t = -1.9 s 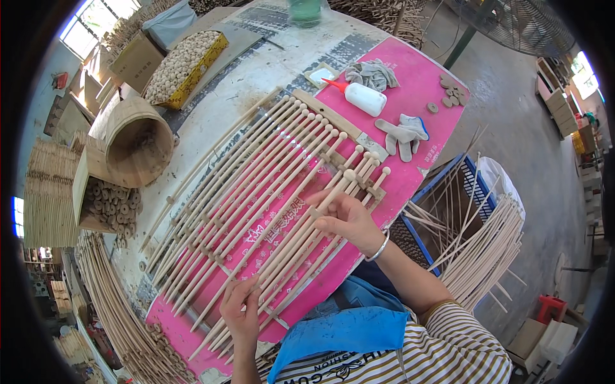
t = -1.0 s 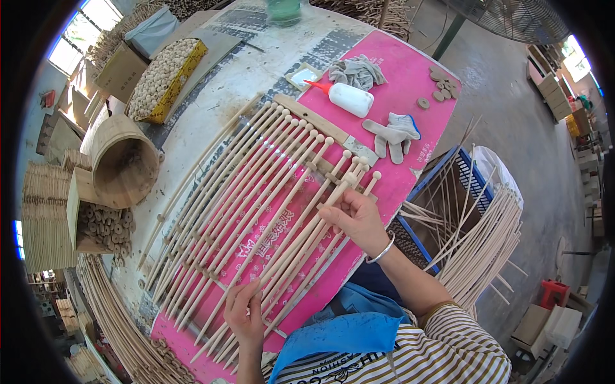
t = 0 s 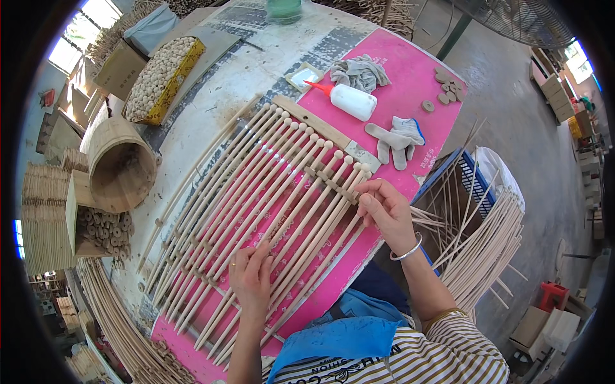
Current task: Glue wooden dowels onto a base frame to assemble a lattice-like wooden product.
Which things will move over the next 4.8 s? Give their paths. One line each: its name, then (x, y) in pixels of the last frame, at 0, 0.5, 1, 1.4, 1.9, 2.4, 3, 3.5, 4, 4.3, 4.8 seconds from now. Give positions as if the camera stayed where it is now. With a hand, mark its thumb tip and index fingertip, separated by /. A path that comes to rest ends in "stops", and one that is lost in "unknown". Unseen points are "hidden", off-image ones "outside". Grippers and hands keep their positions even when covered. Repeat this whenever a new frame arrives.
ball-tipped wooden dowel with ring: (246, 224) (246, 224) (246, 224) (246, 224) (275, 243) (279, 248) (276, 259) (282, 258) (286, 259) (284, 252) (283, 249)
left hand: (265, 259)/(262, 243) (258, 249)/(262, 233) (258, 248)/(260, 231) (234, 255)/(235, 239) (232, 302)/(222, 283) (252, 304)/(246, 297) (253, 309)/(249, 303) (256, 306)/(251, 300) (257, 302)/(254, 296) (262, 290)/(258, 284) (276, 266)/(272, 260)
right hand: (363, 195)/(357, 192) (363, 198)/(355, 196) (361, 200)/(352, 197) (355, 205)/(345, 203) (285, 225)/(280, 233) (253, 277)/(250, 282) (287, 239)/(284, 236) (306, 242)/(299, 225) (319, 232)/(314, 223) (337, 215)/(335, 208) (373, 194)/(366, 191)

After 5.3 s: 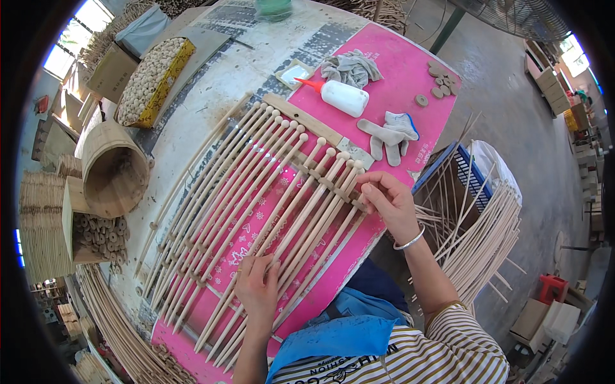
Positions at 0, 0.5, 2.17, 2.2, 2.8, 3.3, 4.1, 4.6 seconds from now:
left hand: (276, 266)/(270, 260) (257, 263)/(253, 252) (259, 257)/(261, 247) (259, 257)/(261, 247) (262, 253)/(258, 233) (256, 252)/(258, 233) (249, 249)/(253, 229) (228, 245)/(230, 225)
right hand: (366, 185)/(358, 181) (353, 162)/(345, 156) (322, 174)/(318, 167) (322, 174)/(318, 167) (353, 139)/(348, 131) (334, 149)/(328, 144) (336, 150)/(333, 146) (310, 181)/(306, 177)

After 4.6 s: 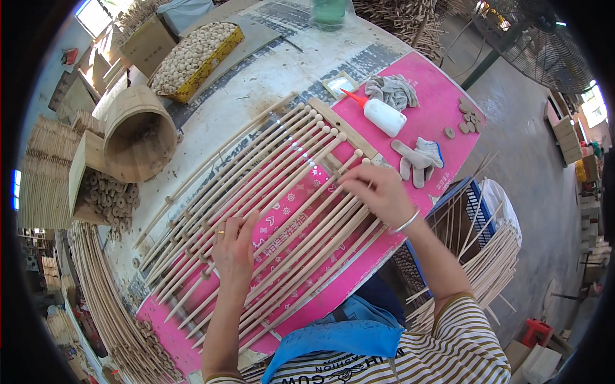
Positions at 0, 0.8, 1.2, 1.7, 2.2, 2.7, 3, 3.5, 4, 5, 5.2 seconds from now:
ball-tipped wooden dowel with ring: (251, 219) (261, 249) (271, 254) (276, 263) (277, 260) (282, 255) (280, 239) (285, 236) stops
ball-tipped wooden dowel with ring: (241, 207) (241, 207) (241, 207) (241, 207) (241, 207) (241, 207) (241, 207) (241, 207) (241, 207) (273, 238) (272, 248)
left hand: (247, 234)/(255, 214) (222, 311)/(215, 293) (250, 291)/(231, 258) (248, 304)/(239, 280) (252, 301)/(251, 285) (256, 291)/(257, 277) (270, 258)/(273, 243) (290, 240)/(294, 225) (292, 240)/(293, 222) (223, 306)/(206, 286) (217, 320)/(206, 306)
right hand: (345, 187)/(341, 182) (271, 233)/(264, 245) (258, 282)/(246, 266) (291, 254)/(281, 236) (305, 253)/(295, 234) (318, 240)/(311, 228) (365, 210)/(363, 202) (380, 208)/(374, 202) (364, 225)/(357, 216) (300, 213)/(289, 221) (296, 218)/(286, 228)

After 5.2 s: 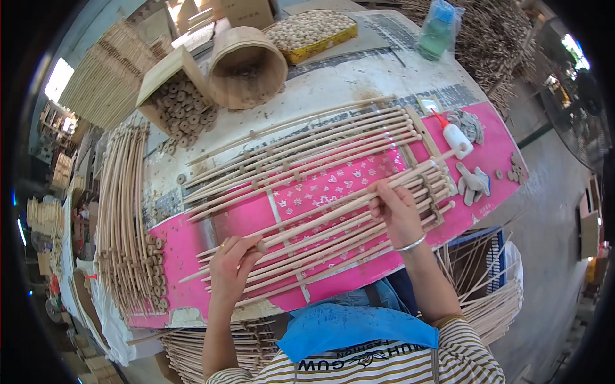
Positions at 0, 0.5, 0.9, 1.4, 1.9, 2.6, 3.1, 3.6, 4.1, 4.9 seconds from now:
ball-tipped wooden dowel with ring: (322, 218) (326, 230) (312, 233) (311, 235) (315, 233) (315, 199) (319, 198) (317, 200) (315, 208) (315, 208)
ball-tipped wooden dowel with ring: (301, 176) (301, 176) (301, 176) (301, 176) (301, 176) (301, 176) (301, 176) (301, 176) (300, 176) (313, 204)
left hand: (258, 254)/(256, 236) (306, 248)/(305, 219) (288, 256)/(292, 237) (284, 254)/(290, 241) (291, 244)/(296, 231) (337, 188)/(341, 180) (339, 188)/(342, 181) (338, 190)/(341, 181) (300, 187)/(307, 171) (287, 224)/(296, 208)
right hand: (382, 183)/(368, 190) (316, 243)/(307, 228) (360, 214)/(352, 202) (369, 212)/(362, 197) (383, 202)/(380, 201) (418, 199)/(412, 196) (408, 161)/(404, 149) (405, 166)/(401, 160) (411, 164)/(408, 157) (359, 176)/(348, 180)

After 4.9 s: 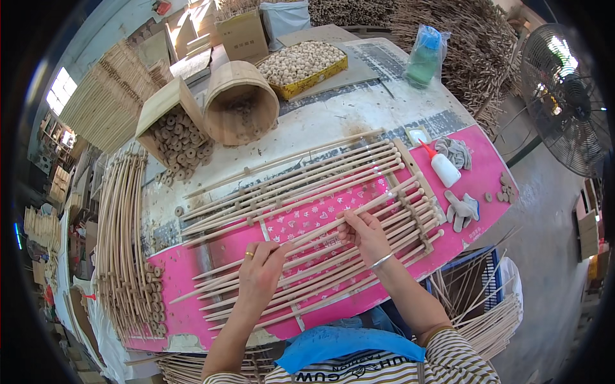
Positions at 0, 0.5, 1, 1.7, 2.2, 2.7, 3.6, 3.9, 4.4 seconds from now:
ball-tipped wooden dowel with ring: (306, 237) (304, 249) (302, 258) (304, 256) (307, 251) (301, 225) (307, 222) (308, 223) (300, 225)
left hand: (281, 260)/(288, 245) (286, 269)/(285, 246) (268, 291)/(271, 276) (270, 287)/(273, 273) (276, 276)/(280, 261) (302, 227)/(308, 216) (323, 218)/(329, 209) (325, 218)/(329, 210) (292, 221)/(295, 206)
right hand: (348, 212)/(338, 216) (309, 252)/(299, 240) (341, 236)/(335, 223) (352, 230)/(347, 224) (362, 223)/(358, 220) (413, 207)/(408, 209) (387, 189)/(385, 185) (388, 189)/(387, 184) (393, 188)/(391, 181)

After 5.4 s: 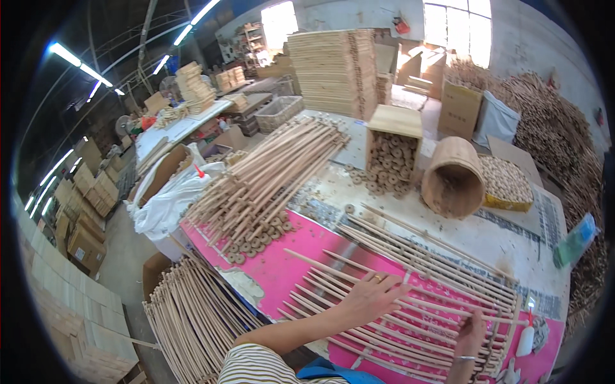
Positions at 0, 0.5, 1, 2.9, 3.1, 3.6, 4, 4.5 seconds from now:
ball-tipped wooden dowel with ring: (404, 300) (396, 315) (399, 321) (416, 303) stops
left hand: (398, 303)/(413, 285) (416, 326)/(426, 304) (378, 321)/(397, 300) (428, 305)/(438, 303) (442, 309)/(450, 307) stops
right hand: (479, 311)/(472, 313) (433, 313)/(428, 316) (432, 323)/(432, 312) (498, 338)/(491, 342) (504, 339)/(498, 339) (490, 328)/(491, 324) stops

